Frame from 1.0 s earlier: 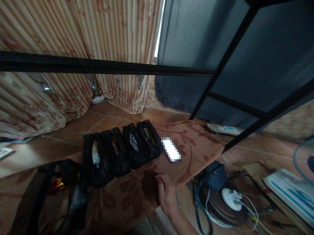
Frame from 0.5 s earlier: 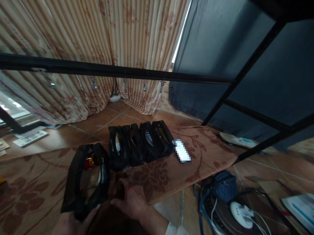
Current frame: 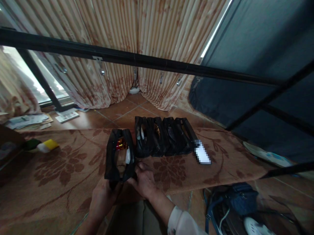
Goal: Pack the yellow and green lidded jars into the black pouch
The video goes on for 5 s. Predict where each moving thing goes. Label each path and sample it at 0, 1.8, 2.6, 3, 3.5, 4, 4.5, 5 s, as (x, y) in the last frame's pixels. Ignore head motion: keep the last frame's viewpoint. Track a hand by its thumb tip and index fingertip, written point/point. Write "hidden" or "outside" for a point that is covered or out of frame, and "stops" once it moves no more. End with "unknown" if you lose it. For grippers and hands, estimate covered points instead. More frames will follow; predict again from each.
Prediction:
yellow-lidded jar: (48, 146) hidden (79, 171) (67, 177) (66, 181) (64, 182) (69, 183) (73, 185)
green-lidded jar: (32, 145) hidden (85, 160) stops
left hand: (119, 181)/(115, 178) (62, 138)/(55, 142) (85, 165)/(79, 153) (66, 174)/(67, 164) (62, 175)/(65, 167) (73, 172)/(68, 168) (78, 184)/(72, 174) (79, 185)/(78, 176)

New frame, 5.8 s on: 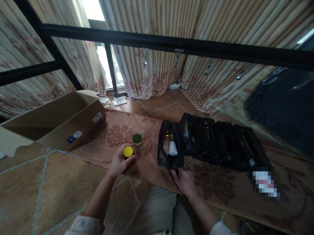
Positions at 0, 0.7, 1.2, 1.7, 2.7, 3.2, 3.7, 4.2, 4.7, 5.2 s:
left hand: (134, 155)/(132, 147) (131, 149)/(132, 149) (129, 155)/(133, 149) (130, 156)/(133, 151) (131, 150)/(134, 152) (129, 154)/(134, 151) (131, 157)/(135, 151) (131, 154)/(135, 151) stops

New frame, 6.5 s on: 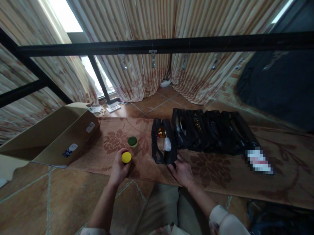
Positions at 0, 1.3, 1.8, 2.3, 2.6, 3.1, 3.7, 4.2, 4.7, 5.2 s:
yellow-lidded jar: (127, 158) (140, 157) (142, 158) (142, 158) (142, 158) (138, 157) stops
left hand: (130, 159)/(128, 151) (144, 160)/(142, 150) (143, 163)/(141, 152) (145, 161)/(140, 153) (145, 161)/(140, 153) (143, 159)/(137, 149) (144, 156)/(137, 149) (143, 158)/(137, 148) (144, 160)/(138, 150) (143, 161)/(139, 151)

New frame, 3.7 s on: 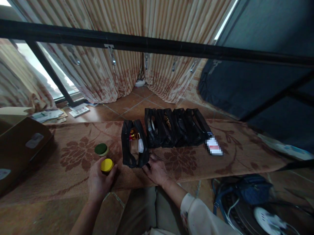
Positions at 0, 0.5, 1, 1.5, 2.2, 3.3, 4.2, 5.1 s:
yellow-lidded jar: (107, 166) (108, 165) (111, 166) (111, 166) (111, 167) (112, 166) (111, 166) (109, 154)
left hand: (115, 164)/(106, 158) (114, 167)/(106, 157) (115, 169)/(108, 159) (114, 170)/(108, 160) (113, 170)/(108, 161) (114, 169)/(107, 161) (115, 169)/(108, 159) (96, 156)/(105, 148)

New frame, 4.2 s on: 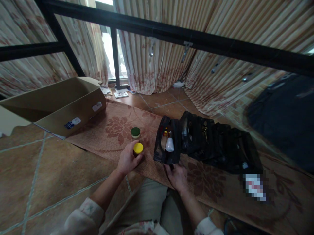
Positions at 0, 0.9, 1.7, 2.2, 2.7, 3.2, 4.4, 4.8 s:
yellow-lidded jar: (138, 149) (149, 138) (150, 150) (157, 151) (158, 149) (166, 149) (165, 152) (165, 152)
left hand: (142, 153)/(139, 142) (147, 135)/(154, 132) (151, 140)/(164, 146) (155, 144)/(169, 139) (163, 153)/(164, 141) (176, 157)/(174, 139) (142, 129)/(140, 121) unknown

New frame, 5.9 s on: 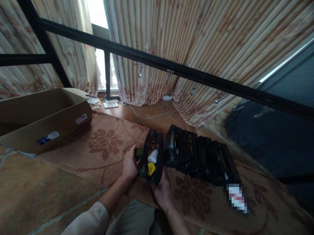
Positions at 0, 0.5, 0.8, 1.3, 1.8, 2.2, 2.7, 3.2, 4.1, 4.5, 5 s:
green-lidded jar: (138, 153) (137, 152) (134, 152) (132, 164) (135, 171) (137, 171) (136, 169) (141, 175) (141, 175) (141, 180) (140, 182)
left hand: (142, 158)/(137, 145) (141, 155)/(135, 144) (138, 155)/(133, 143) (139, 169)/(129, 152) (138, 175)/(133, 160) (139, 176)/(136, 161) (141, 175)/(134, 158) (132, 165)/(145, 165) (135, 177)/(143, 162) (135, 183)/(143, 163) (137, 181)/(143, 163)
right hand: (152, 179)/(157, 164) (151, 179)/(160, 164) (154, 181)/(160, 166) (152, 180)/(157, 169) (152, 180)/(157, 169) (152, 180)/(157, 169) (152, 180)/(155, 169) stops

